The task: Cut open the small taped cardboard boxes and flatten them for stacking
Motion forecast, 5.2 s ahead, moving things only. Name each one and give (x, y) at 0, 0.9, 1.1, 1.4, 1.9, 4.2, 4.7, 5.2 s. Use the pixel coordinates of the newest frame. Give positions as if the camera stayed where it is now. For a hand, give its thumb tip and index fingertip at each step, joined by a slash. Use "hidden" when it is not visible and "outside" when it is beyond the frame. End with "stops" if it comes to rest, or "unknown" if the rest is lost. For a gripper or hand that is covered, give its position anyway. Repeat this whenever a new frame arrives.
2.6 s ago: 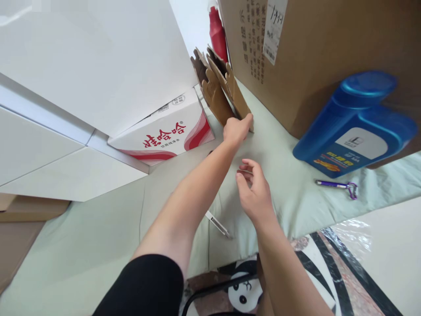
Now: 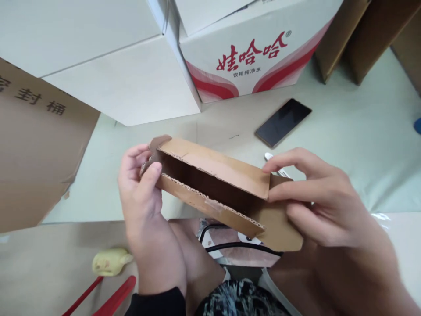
small taped cardboard box: (217, 189) (226, 180) (223, 181) (223, 174) (218, 182) (225, 167) (224, 166) (234, 167)
white utility knife: (271, 160) (271, 160) (271, 160) (271, 160) (271, 160) (271, 160) (289, 179) (306, 182)
left hand: (158, 161)/(147, 148) (153, 193)/(179, 165) (153, 190)/(179, 166) (156, 181)/(178, 165) (178, 168)/(168, 150) (190, 183)/(191, 170) (190, 180)/(191, 167) (198, 183)/(199, 168)
right hand: (288, 193)/(271, 207) (289, 177)/(249, 146) (295, 191)/(250, 149) (246, 178)/(246, 164) (254, 196)/(239, 187) (298, 143)/(290, 133) (280, 170)/(280, 166) (316, 177)/(293, 179)

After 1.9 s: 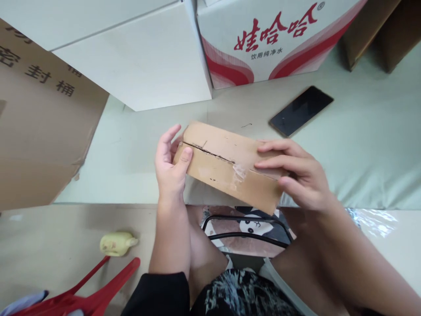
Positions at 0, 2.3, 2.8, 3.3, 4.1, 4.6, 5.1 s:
small taped cardboard box: (230, 167) (237, 159) (242, 157) (238, 163) (217, 168) (223, 167) (226, 166)
white utility knife: (295, 141) (295, 141) (303, 170) hidden (278, 183) (299, 174) (308, 174)
left hand: (192, 149)/(182, 131) (203, 165)/(204, 154) (204, 162)/(203, 150) (212, 166)/(211, 152) (213, 167)/(214, 154) (214, 168)/(213, 154) (214, 167)/(211, 151)
right hand: (272, 179)/(256, 170) (324, 126)/(313, 117) (293, 159)/(293, 156) (361, 149)/(330, 154) (263, 172)/(261, 166) (276, 163)/(274, 162) (295, 161)/(291, 161)

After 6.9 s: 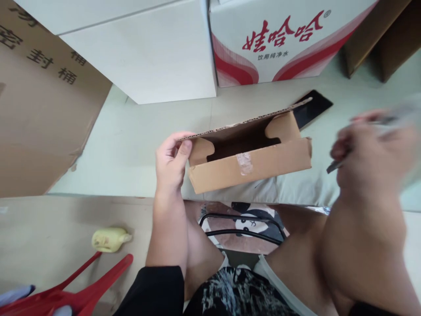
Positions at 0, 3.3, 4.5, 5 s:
small taped cardboard box: (249, 151) hidden (168, 160) (165, 161)

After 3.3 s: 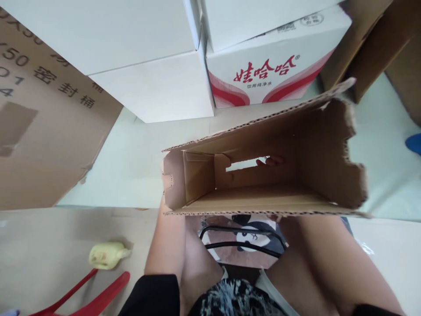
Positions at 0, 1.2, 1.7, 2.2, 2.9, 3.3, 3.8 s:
small taped cardboard box: hidden (182, 170) (185, 172) (241, 121) hidden outside hidden

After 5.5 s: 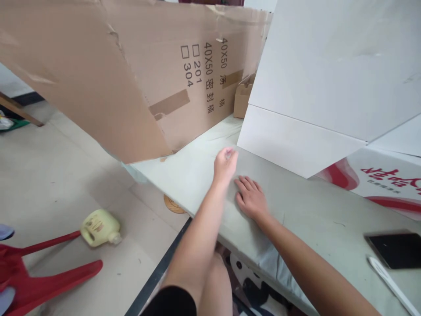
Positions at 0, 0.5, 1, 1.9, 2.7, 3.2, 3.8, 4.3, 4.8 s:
small brown cardboard box: (243, 98) (243, 98) (243, 97) hidden (419, 221) (419, 226) outside outside outside
black smartphone: (397, 250) (397, 250) (397, 250) (406, 241) (376, 222) (380, 225) (402, 228) outside outside
left hand: (232, 152)/(233, 149) (240, 112)/(244, 113) (244, 90)/(244, 90) unknown
right hand: (238, 193)/(235, 182) (235, 194)/(231, 183) (234, 196)/(230, 183) (352, 234)/(355, 226) (381, 237)/(397, 225) (385, 246)/(382, 225) (404, 236)/(414, 216) (416, 255)/(414, 237) outside

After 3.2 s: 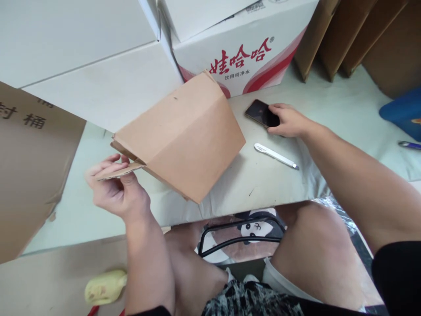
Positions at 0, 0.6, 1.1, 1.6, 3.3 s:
small brown cardboard box: (183, 139) (183, 136) (181, 155) (199, 139) (215, 162)
black smartphone: (264, 115) (269, 108) (273, 107) stops
left hand: (131, 168)/(126, 166) (131, 168)/(126, 169) (119, 182)/(130, 167) (172, 177)/(143, 158) (156, 174)/(165, 155)
right hand: (267, 131)/(262, 115) (267, 116)/(270, 92) (259, 135)/(256, 120) (263, 130)/(261, 116) (273, 159)/(243, 115)

